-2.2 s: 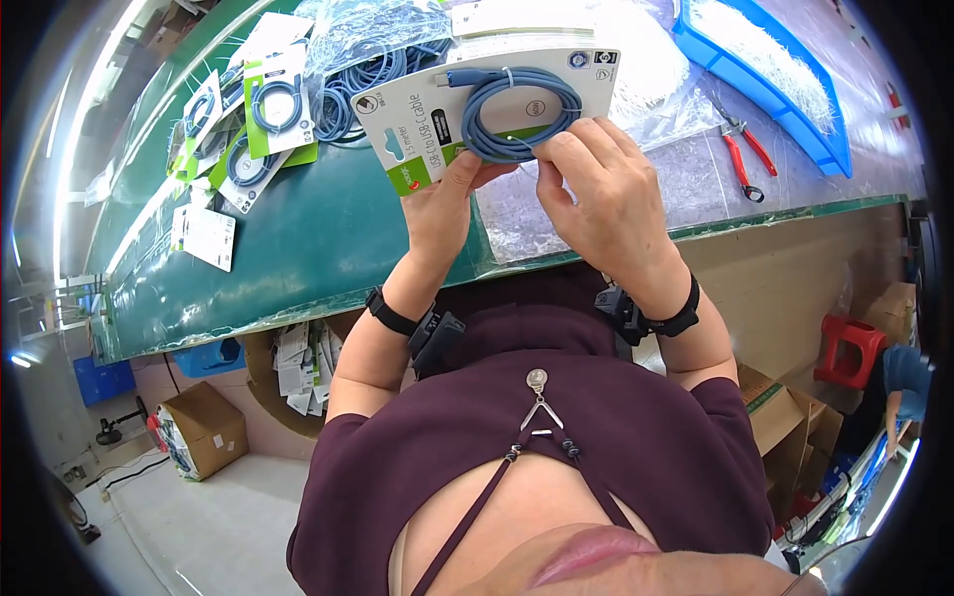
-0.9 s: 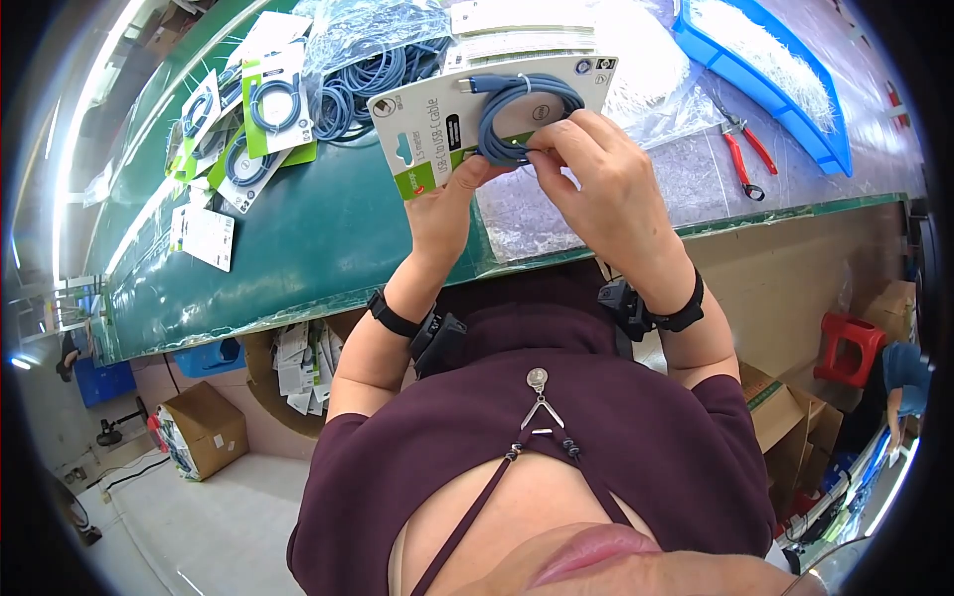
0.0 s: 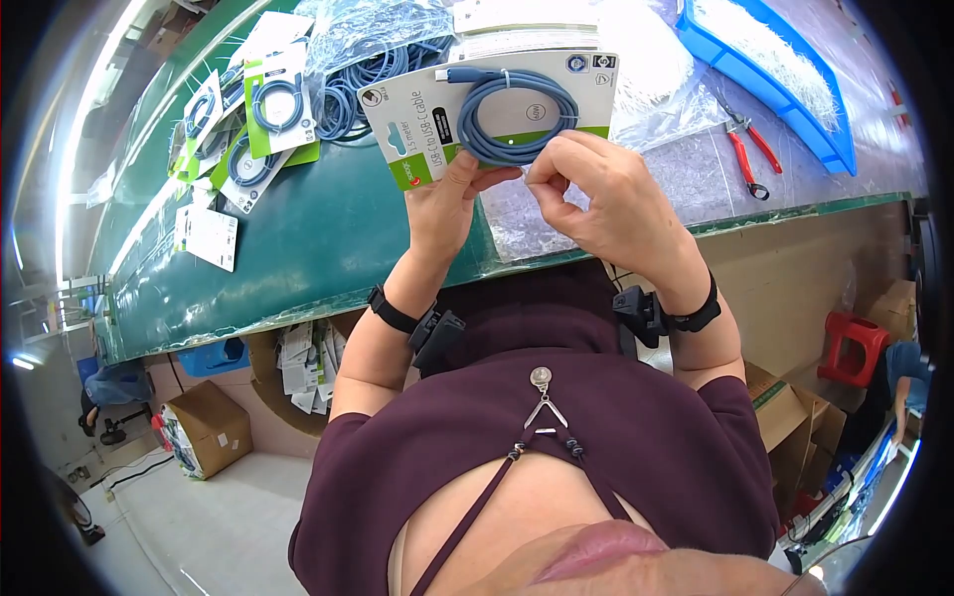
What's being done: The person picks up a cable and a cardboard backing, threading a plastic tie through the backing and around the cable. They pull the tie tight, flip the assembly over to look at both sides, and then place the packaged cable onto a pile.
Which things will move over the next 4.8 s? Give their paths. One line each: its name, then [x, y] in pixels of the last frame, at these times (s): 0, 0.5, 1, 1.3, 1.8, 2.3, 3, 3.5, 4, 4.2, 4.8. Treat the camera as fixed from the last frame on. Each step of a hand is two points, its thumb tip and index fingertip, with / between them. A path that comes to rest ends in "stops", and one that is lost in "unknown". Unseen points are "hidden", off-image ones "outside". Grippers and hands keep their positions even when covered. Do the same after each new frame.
green and white backing card: [484, 115] [483, 114] [537, 198] [543, 192] [491, 188] [481, 129] [481, 126] stops
coiled blue cable: [516, 115] [517, 114] [526, 128] [532, 138] [542, 156] [508, 131] [510, 128] [511, 126] [503, 114] [507, 113] [512, 112]
white zip tie: [523, 167] hidden hidden hidden [608, 91] [515, 207] [517, 205] [515, 196] [513, 187] [515, 182] [523, 147]
left hand: [467, 150]/[472, 120] [471, 147]/[469, 116] [510, 203]/[501, 173] [524, 207]/[511, 175] [486, 204]/[472, 164] [452, 171]/[457, 130] unknown
right hand: [550, 185]/[551, 181] [557, 174]/[559, 170] [556, 172]/[556, 145] [554, 175]/[555, 141] [554, 181]/[554, 167] [532, 242]/[524, 237] [536, 241]/[530, 236] unknown

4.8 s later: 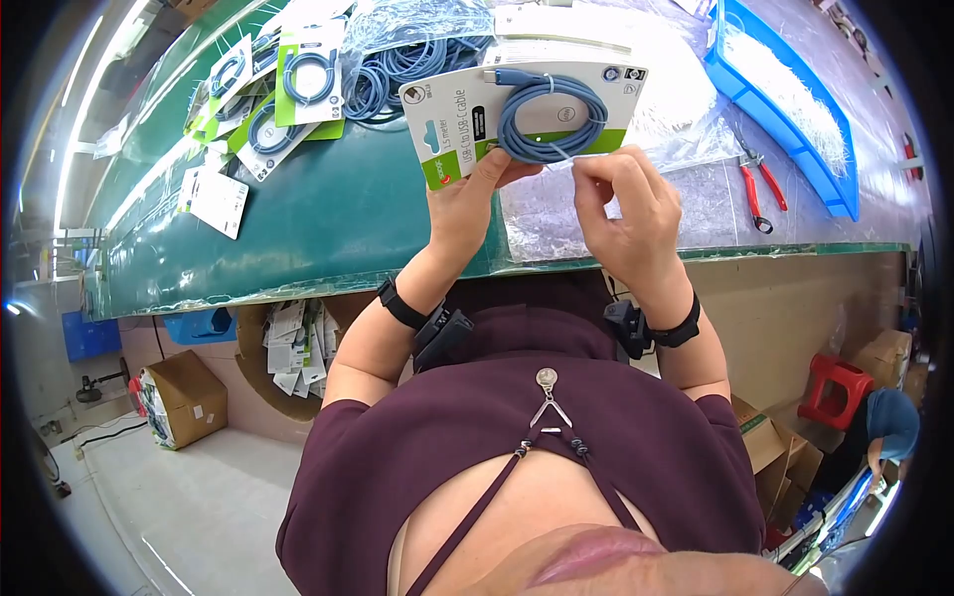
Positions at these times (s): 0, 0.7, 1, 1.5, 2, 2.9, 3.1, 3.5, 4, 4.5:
green and white backing card: [522, 119] [527, 162] [562, 200] [533, 130] [545, 140] [530, 132] [529, 133] [536, 138] [536, 143] [536, 146]
coiled blue cable: [552, 118] [565, 144] [559, 140] [550, 133] [564, 136] [560, 136] [556, 139] [566, 147] [571, 158] [573, 158]
white zip tie: [560, 152] [552, 166] [548, 172] [543, 181] [566, 171] hidden hidden hidden hidden hidden
left hand: [503, 147]/[504, 121] [518, 177]/[508, 152] [537, 201]/[532, 173] [486, 156]/[506, 130] [512, 165]/[528, 149] [555, 165]/[544, 141] [549, 168]/[536, 141] [556, 179]/[540, 148] [556, 184]/[539, 156] [553, 184]/[544, 164]
right hand: [584, 180]/[588, 174] [576, 174]/[576, 173] [579, 187]/[579, 178] [607, 143]/[612, 113] [576, 173]/[589, 131] [584, 142]/[632, 91] [589, 147]/[622, 98] [575, 154]/[606, 96] [582, 162]/[631, 99] [604, 155]/[601, 123]

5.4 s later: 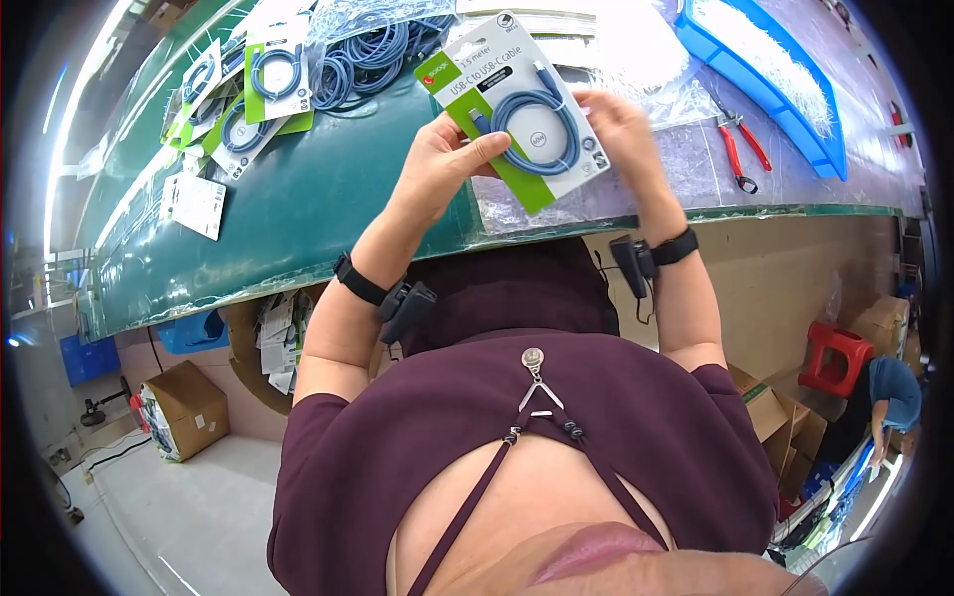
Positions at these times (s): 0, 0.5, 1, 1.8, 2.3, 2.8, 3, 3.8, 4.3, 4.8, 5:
green and white backing card: [514, 113] [538, 134] [524, 99] [522, 91] [483, 102] [439, 100] [489, 88] [470, 86] [481, 86] [484, 76] [486, 78]
coiled blue cable: [534, 131] [546, 163] [524, 124] [524, 119] [495, 129] [469, 124] [497, 116] [486, 108] [472, 70] [485, 70] [491, 70]
white zip tie: [507, 155] [518, 152] [494, 114] [492, 109] [481, 113] [470, 117] [466, 119] [452, 121] hidden hidden hidden
left hand: [500, 133]/[507, 118] [496, 121]/[518, 129] [484, 90]/[495, 92] [502, 118]/[489, 96] [501, 145]/[496, 127] [499, 148]/[502, 130] [508, 132]/[520, 120] [478, 126]/[500, 114] [431, 95]/[482, 92] [448, 90]/[484, 94] [448, 91]/[484, 95]
right hand: [582, 110]/[577, 81] [551, 132]/[539, 124] [561, 111]/[565, 97] [546, 114]/[561, 97] [509, 120]/[524, 85] [495, 134]/[493, 87] [542, 92]/[545, 53] [614, 91]/[606, 82] [552, 114]/[553, 107] [542, 113]/[543, 108] [540, 115]/[543, 113]

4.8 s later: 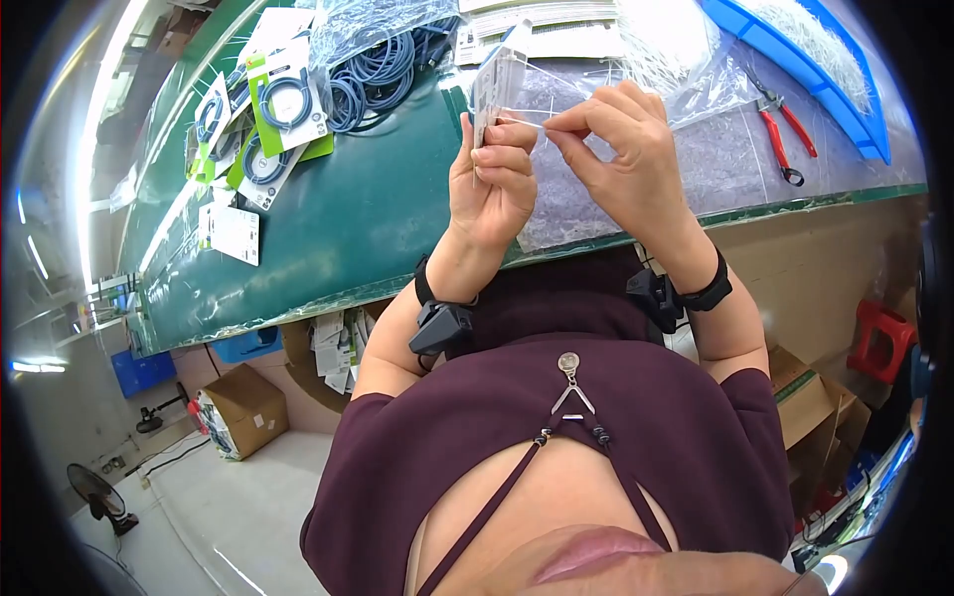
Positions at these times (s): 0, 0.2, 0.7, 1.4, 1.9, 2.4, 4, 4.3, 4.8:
green and white backing card: [495, 92] [497, 94] [522, 81] [477, 70] [579, 179] [619, 213] [581, 216] [606, 237] [467, 69]
coiled blue cable: [495, 84] [501, 84] [516, 82] [508, 88] hidden hidden hidden hidden [496, 85]
white zip tie: hidden hidden [490, 99] [474, 115] [481, 132] [516, 144] [455, 138] [477, 147] [452, 110]
white zip tie: [525, 122] [524, 125] hidden hidden hidden hidden hidden hidden [578, 123]
left hand: [458, 112]/[497, 114] [458, 113]/[498, 116] [495, 107]/[540, 94] [520, 127]/[508, 95] [542, 165]/[531, 125] [552, 174]/[552, 134] [552, 199]/[542, 153] [538, 185]/[527, 145] [502, 127]/[489, 97]
right hand: [562, 131]/[562, 128] [560, 134]/[562, 133] [570, 130]/[566, 102] [569, 156]/[549, 147] [587, 141]/[588, 122] unknown

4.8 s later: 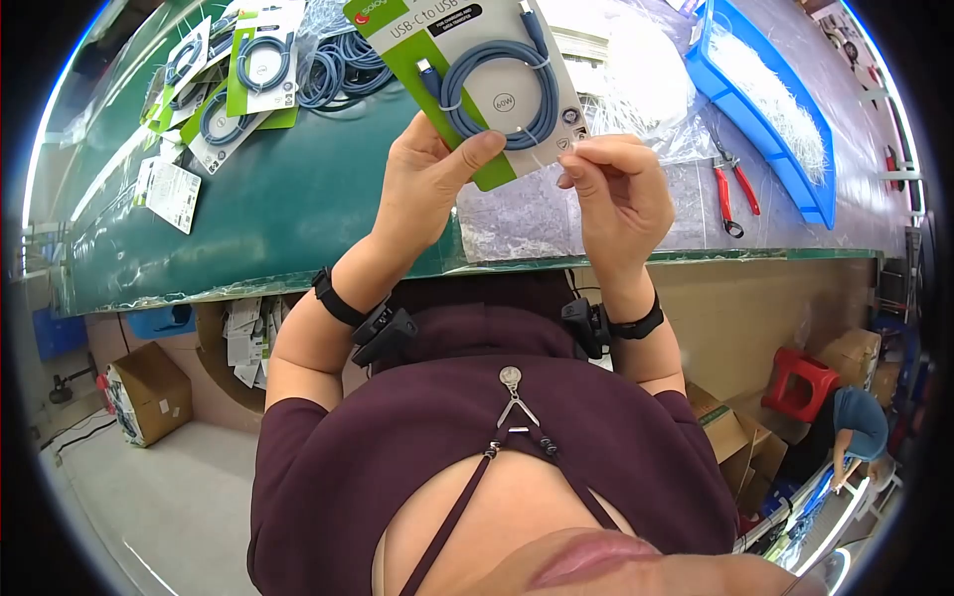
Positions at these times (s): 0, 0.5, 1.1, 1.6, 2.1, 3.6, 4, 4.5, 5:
green and white backing card: [477, 72] [456, 74] [461, 68] [461, 65] [466, 68] [486, 135] [487, 114] [475, 122] [437, 96]
coiled blue cable: [499, 94] [483, 93] [485, 93] [487, 92] [494, 101] [508, 174] [499, 131] [492, 141] [458, 122]
white zip tie: [450, 106] [443, 103] [443, 100] [445, 103] [458, 118] [451, 168] [458, 126] [460, 139] [428, 119]
white zip tie: [572, 146] [562, 140] [545, 140] [511, 130] [508, 137] [532, 211] [520, 168] [521, 170] [484, 151]
left hand: [496, 134]/[487, 103] [490, 131]/[483, 105] [489, 132]/[483, 104] [489, 132]/[478, 106] [494, 145]/[482, 121] [495, 202]/[496, 157] [484, 160]/[494, 140] [482, 160]/[494, 143] [458, 148]/[460, 128]
right hand: [573, 161]/[593, 150] [559, 160]/[564, 146] [541, 160]/[550, 147] [539, 151]/[539, 144] [535, 154]/[531, 143] [540, 175]/[537, 121] [527, 177]/[522, 136] [525, 157]/[522, 121] [552, 93]/[555, 69]

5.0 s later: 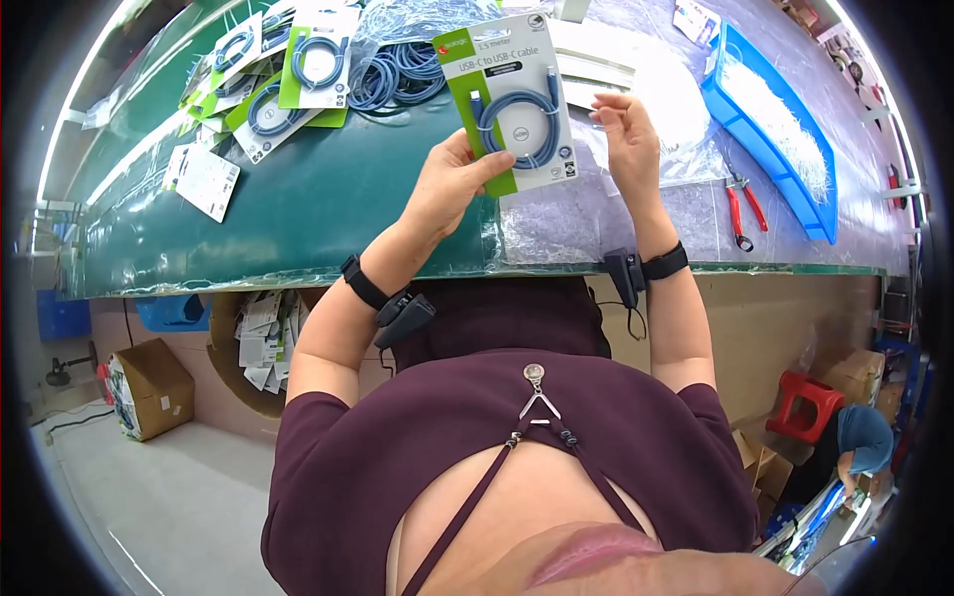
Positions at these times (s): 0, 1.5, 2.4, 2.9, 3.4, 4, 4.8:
green and white backing card: [508, 104] [513, 109] [237, 54] stops
coiled blue cable: [519, 130] [515, 130] [238, 53] stops
green and white backing card: hidden hidden hidden hidden [537, 90] [522, 179] [522, 181]
coiled blue cable: hidden hidden hidden hidden [380, 83] [444, 104] [433, 131]
left hand: [511, 155]/[510, 139] [480, 113]/[485, 114] [331, 38]/[325, 25] [373, 78]/[364, 76] [380, 107]/[367, 95] [408, 74]/[432, 89] [412, 121]/[413, 111]
right hand: [590, 114]/[594, 93] [536, 117]/[543, 82] [579, 61]/[565, 36] [557, 90]/[550, 71] [572, 87]/[559, 72] [525, 135]/[522, 117] [484, 111]/[482, 104]

